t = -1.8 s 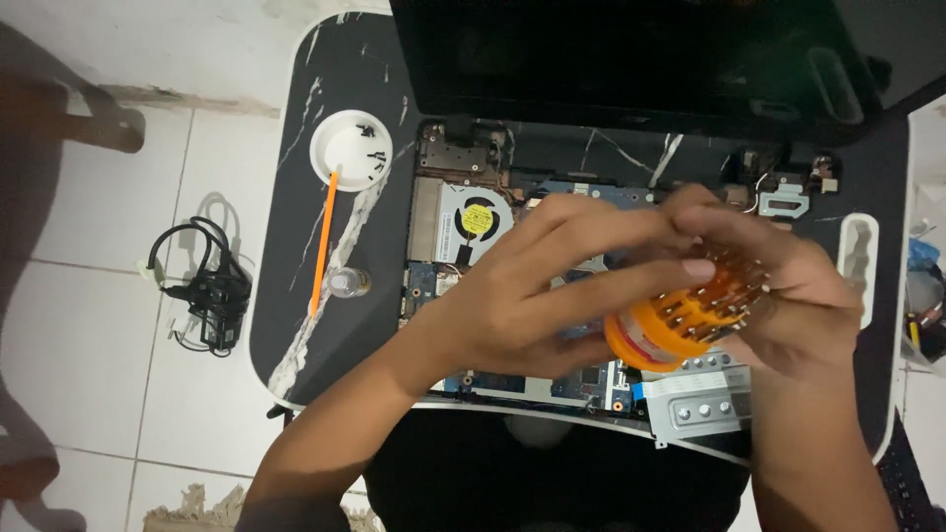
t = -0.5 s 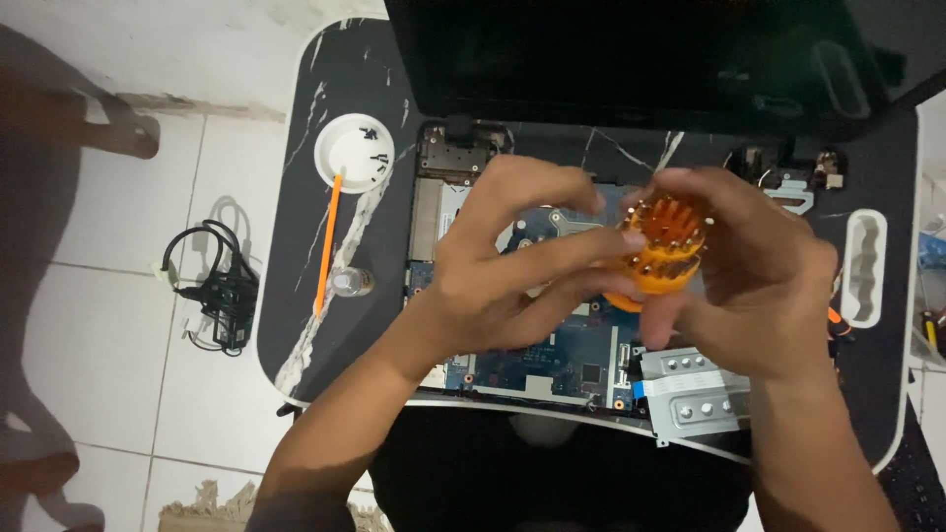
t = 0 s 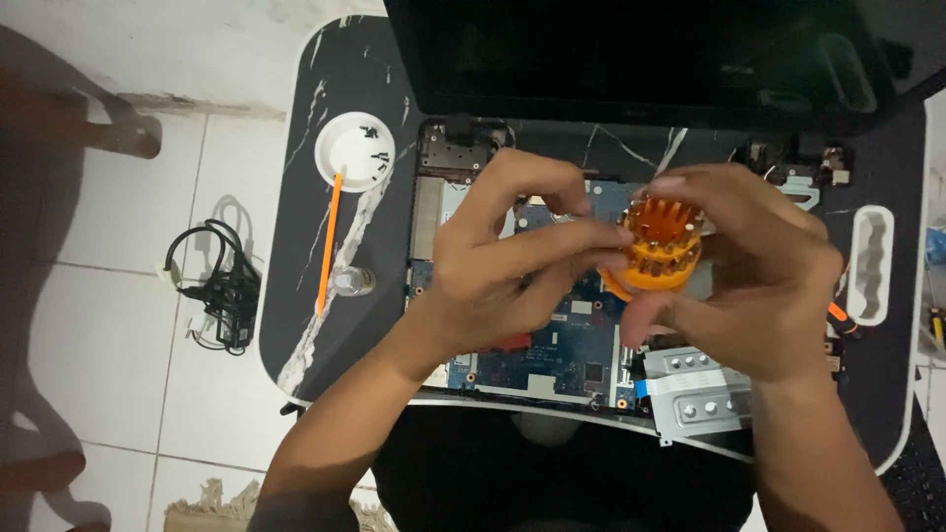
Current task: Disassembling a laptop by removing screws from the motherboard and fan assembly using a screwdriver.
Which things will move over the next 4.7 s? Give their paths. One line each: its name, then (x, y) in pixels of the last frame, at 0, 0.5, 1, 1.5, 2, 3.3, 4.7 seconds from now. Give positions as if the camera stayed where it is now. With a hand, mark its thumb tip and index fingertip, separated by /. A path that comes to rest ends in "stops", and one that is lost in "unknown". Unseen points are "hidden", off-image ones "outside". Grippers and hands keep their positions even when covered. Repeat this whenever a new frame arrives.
orange screwdriver bit holder: (656, 247) (659, 230) (653, 235) (637, 229) (640, 233) (586, 229) (612, 251)
left hand: (614, 255)/(621, 240) (614, 238)/(616, 218) (610, 246)/(613, 221) (604, 234)/(599, 207) (605, 249)/(587, 177) (612, 262)/(614, 171) (617, 316)/(648, 191)
right hand: (604, 329)/(657, 186) (604, 255)/(667, 186) (598, 258)/(647, 193) (585, 260)/(634, 175) (610, 284)/(653, 139) (623, 240)/(633, 219) (643, 266)/(665, 209)

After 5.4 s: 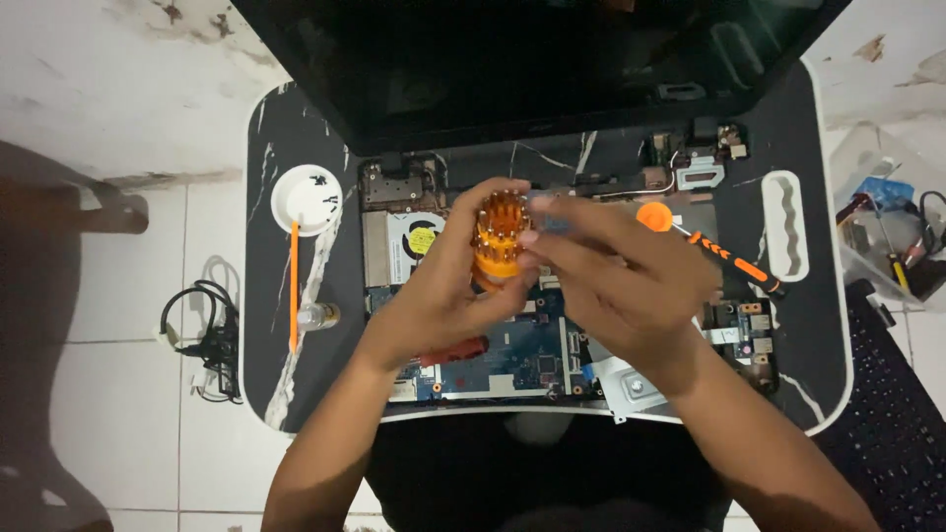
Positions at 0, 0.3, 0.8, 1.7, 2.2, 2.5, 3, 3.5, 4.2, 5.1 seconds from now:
orange screwdriver bit holder: (501, 239) (508, 260) (516, 282) (495, 275) (265, 279) (232, 337) (243, 330) (255, 330) stops
left hand: (531, 287)/(521, 184) (520, 310)/(543, 220) (536, 334)/(566, 249) (521, 329)/(530, 245) (284, 288)/(224, 239) (245, 340)/(181, 326) (270, 317)/(218, 312) (245, 367)/(217, 357) (507, 356)/(492, 326) (514, 356)/(499, 331)
right hand: (553, 242)/(535, 239) (556, 255)/(537, 263) (530, 278)/(533, 286) (635, 257)/(640, 218) (750, 303)/(739, 296) (767, 305)/(767, 294) (721, 330)/(702, 323) (727, 323)/(702, 327) (700, 334)/(699, 333) (778, 287)/(779, 279)

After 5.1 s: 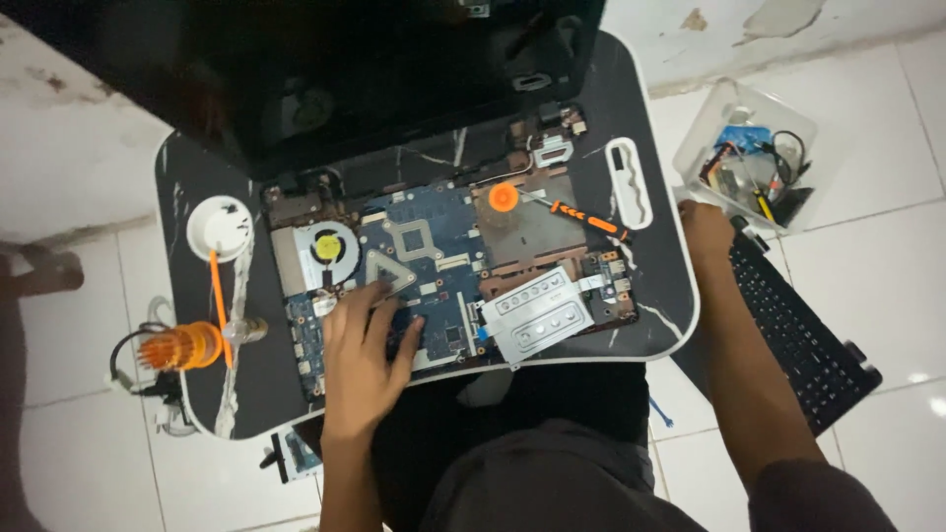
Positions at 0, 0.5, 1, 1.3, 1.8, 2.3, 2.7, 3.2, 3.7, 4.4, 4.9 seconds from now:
orange and black precision screwdriver: hidden (657, 164) (828, 188) (815, 213) (812, 201) (803, 209) (786, 221) (370, 232) (331, 247) (337, 248) (331, 255)
left hand: (420, 321)/(404, 303) (417, 327)/(398, 304) (414, 326)/(396, 304) (417, 327)/(401, 306) (415, 326)/(397, 304) (415, 323)/(397, 301) (416, 323)/(397, 303) (392, 324)/(332, 304) stops
right hand: (679, 216)/(679, 209) (667, 200)/(669, 196) (822, 203)/(822, 178) (806, 231)/(810, 201) (811, 216)/(806, 183) (812, 223)/(807, 192) (792, 236)/(795, 185) (365, 254)/(350, 232) (315, 269)/(304, 248) (323, 271)/(311, 256) (315, 280)/(308, 264)

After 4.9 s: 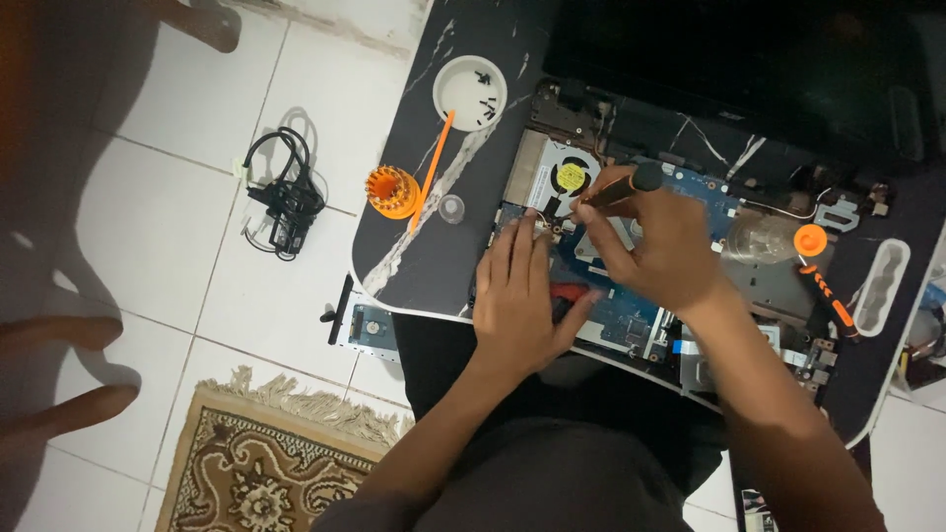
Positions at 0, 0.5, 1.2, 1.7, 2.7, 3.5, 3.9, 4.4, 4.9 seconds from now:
orange and black precision screwdriver: (606, 195) (601, 205) (605, 199) (679, 190) outside outside outside stops
orange and black precision screwdriver: (820, 282) (820, 282) (820, 282) (820, 282) (820, 282) (820, 282) (820, 282) (829, 307) outside
left hand: (601, 290)/(549, 228) (601, 289)/(550, 227) (601, 287)/(553, 227) (599, 287)/(559, 223) (606, 291)/(564, 227) (593, 293)/(546, 229) (585, 300)/(539, 233) (601, 315)/(554, 233) (595, 315)/(553, 233)
right hand: (585, 211)/(590, 191) (581, 210)/(580, 194) (596, 207)/(568, 202) (602, 207)/(605, 181) (882, 321)/(891, 317) (834, 318)/(837, 314) (842, 366)/(865, 345) (837, 355)/(855, 344) outside

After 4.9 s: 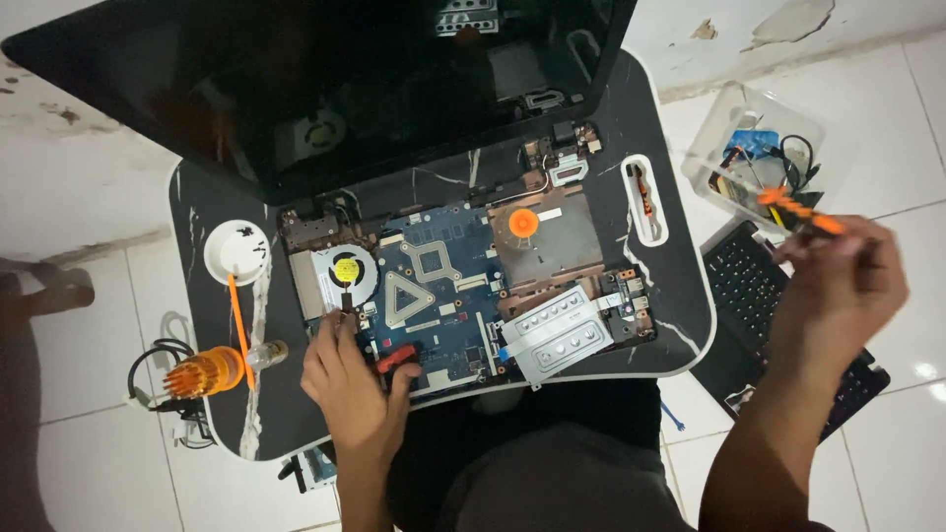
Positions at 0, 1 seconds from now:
orange and black precision screwdriver: (783, 204) (598, 253)
right hand: (846, 230)/(838, 222) (696, 232)/(679, 193)

